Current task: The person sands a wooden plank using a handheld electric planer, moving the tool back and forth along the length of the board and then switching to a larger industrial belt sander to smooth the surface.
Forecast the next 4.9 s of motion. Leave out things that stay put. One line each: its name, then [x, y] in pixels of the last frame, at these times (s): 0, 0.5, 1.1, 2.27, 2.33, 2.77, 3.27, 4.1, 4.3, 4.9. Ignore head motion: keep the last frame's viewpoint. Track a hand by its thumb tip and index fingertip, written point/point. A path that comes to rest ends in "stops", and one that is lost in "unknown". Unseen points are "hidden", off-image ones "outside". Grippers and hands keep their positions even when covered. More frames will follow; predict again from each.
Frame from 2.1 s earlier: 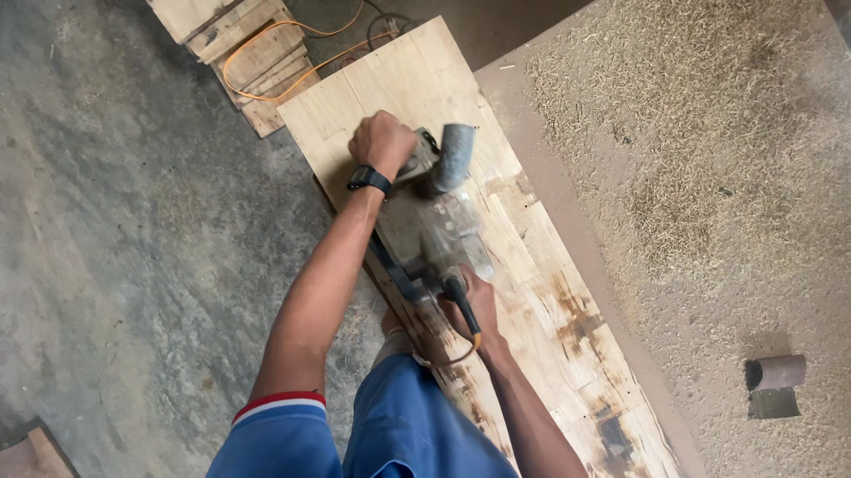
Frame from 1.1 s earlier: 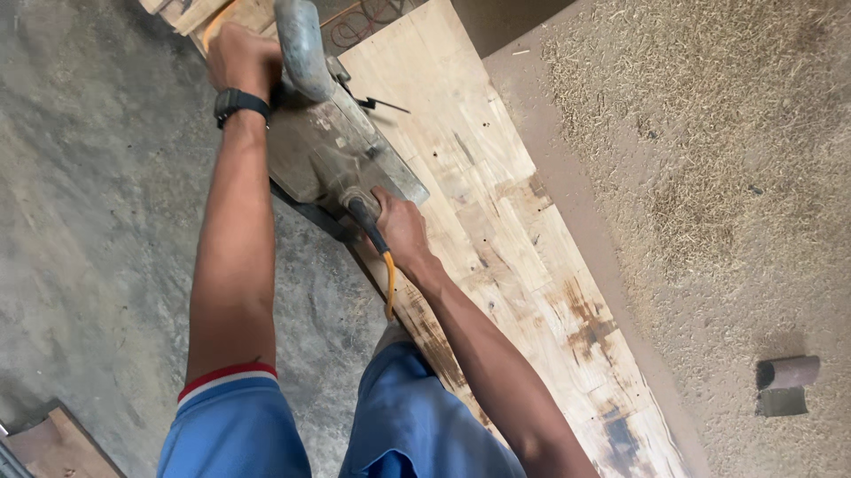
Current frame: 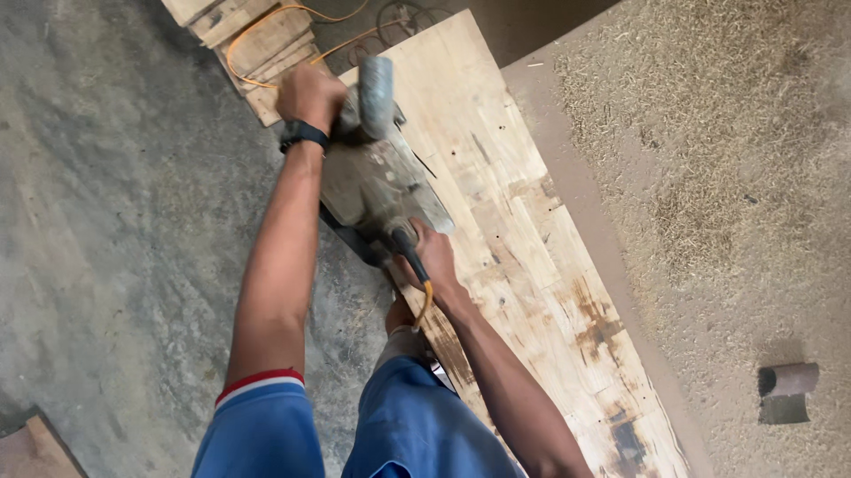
gray corded handheld belt sander: [375, 175] [374, 160] [420, 206] [507, 79] [511, 84] [547, 168] [559, 216] [465, 134] [444, 149] [373, 178]
left hand: [328, 88]/[327, 88] [328, 72]/[324, 80] [385, 108]/[381, 113] unknown
right hand: [400, 250]/[405, 243] [403, 237]/[407, 228] [436, 283]/[444, 262] [515, 169]/[526, 156] [519, 172]/[530, 161] [550, 252]/[568, 248] [561, 295]/[575, 295] [476, 214]/[483, 206] [461, 229]/[468, 215] [398, 248]/[403, 238]

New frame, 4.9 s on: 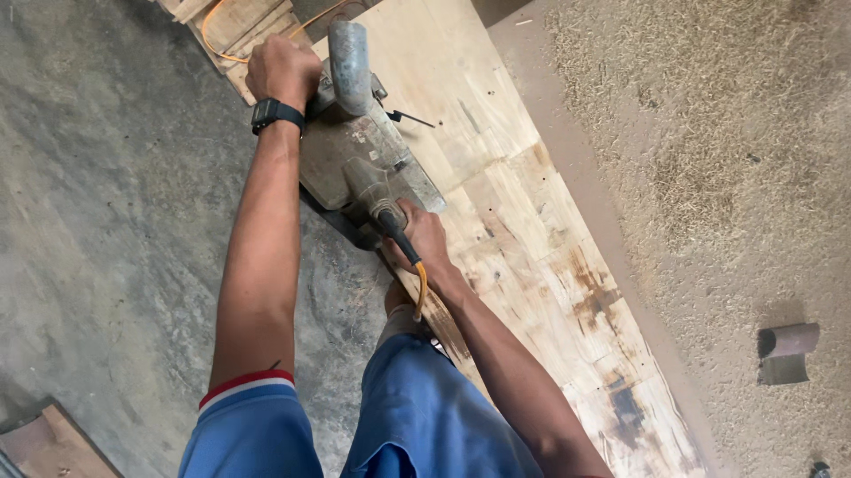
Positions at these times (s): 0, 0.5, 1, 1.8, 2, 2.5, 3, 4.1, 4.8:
gray corded handheld belt sander: [358, 159] [321, 154] [362, 142] [482, 106] [509, 107] [504, 117] [431, 141] [353, 173] [469, 342]
left hand: [302, 50]/[300, 61] [260, 60]/[255, 77] [308, 40]/[307, 57] outside outside [491, 8]/[481, 2] [395, 26]/[387, 30] [297, 72]/[294, 80] [429, 256]/[426, 251]
right hand: [388, 232]/[393, 221] [361, 222]/[361, 216] [386, 212]/[395, 205] [491, 196]/[498, 183] [511, 196]/[530, 187] [509, 207]/[524, 196] [448, 223]/[455, 208] [371, 245]/[387, 239] [485, 410]/[495, 398]

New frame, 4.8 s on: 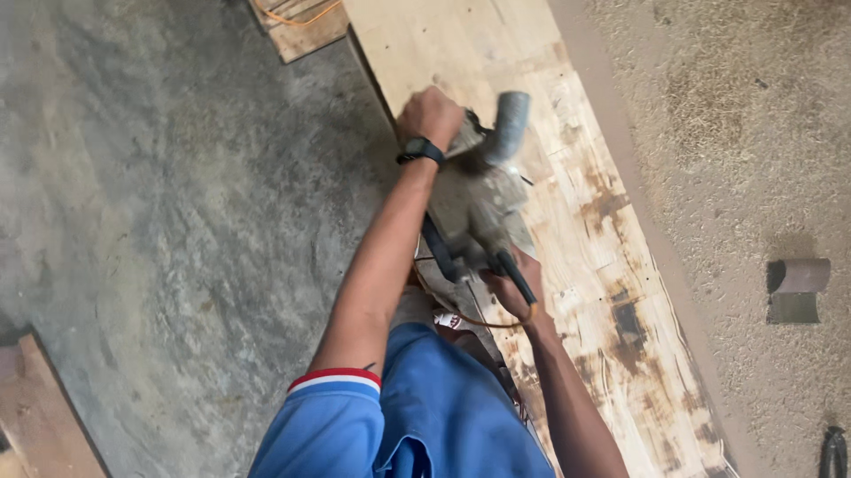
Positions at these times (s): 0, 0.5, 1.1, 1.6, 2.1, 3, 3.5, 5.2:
gray corded handheld belt sander: [475, 202] [472, 200] [400, 81] [418, 102] [467, 178] [434, 115] [469, 97] [548, 76]
left hand: [446, 101]/[442, 110] [447, 102]/[442, 111] outside/[354, 1] [382, 5]/[376, 23] [433, 78]/[429, 93] [400, 19]/[394, 34] outside/[429, 14] outside
right hand: [483, 275]/[494, 267] [479, 270]/[491, 264] [420, 139]/[427, 141] [440, 164]/[449, 168] [478, 244]/[485, 237] [454, 178]/[465, 180] [483, 167]/[489, 159] [544, 149]/[557, 146]

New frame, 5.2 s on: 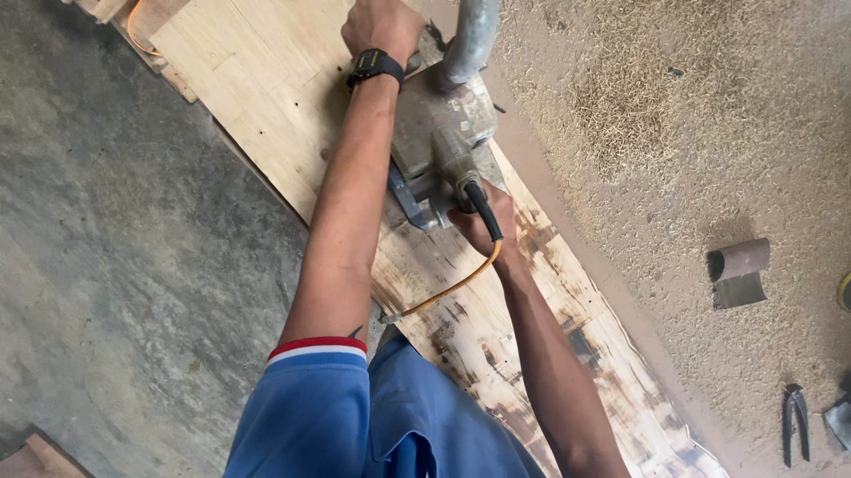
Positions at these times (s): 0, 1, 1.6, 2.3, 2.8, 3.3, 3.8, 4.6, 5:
gray corded handheld belt sander: [441, 130] [331, 198] [319, 192] [387, 154] [451, 114] [479, 105] [446, 127] [358, 191] [296, 188]
left hand: [392, 5]/[391, 5] [258, 108]/[261, 114] [242, 97]/[248, 112] [327, 41]/[322, 53] [411, 3]/[406, 0] outside [409, 24]/[404, 24] [289, 86]/[291, 96] [212, 94]/[220, 104]
right hand: [454, 213]/[467, 206] [368, 267]/[371, 244] [359, 264]/[363, 243] [412, 229]/[418, 214] [466, 200]/[481, 186] [485, 190]/[508, 183] [461, 211]/[475, 204] [388, 260]/[394, 247] [338, 261]/[342, 236]

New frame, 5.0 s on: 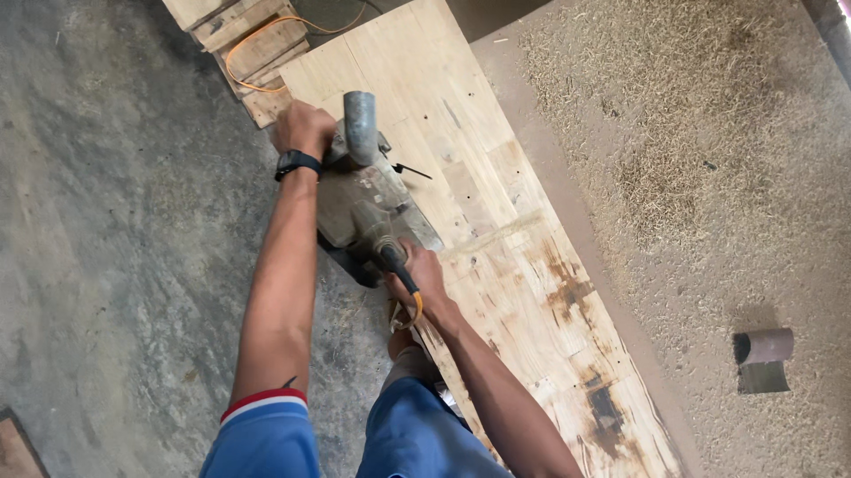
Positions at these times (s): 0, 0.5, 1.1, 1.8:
gray corded handheld belt sander: [364, 202] [351, 184] [411, 271] [402, 252]
left hand: [317, 112]/[317, 122] [302, 96]/[299, 104] [376, 175]/[370, 188] [364, 152]/[357, 161]
right hand: [387, 273]/[393, 253] [378, 248]/[382, 242] [432, 335]/[436, 315] [416, 318]/[424, 294]

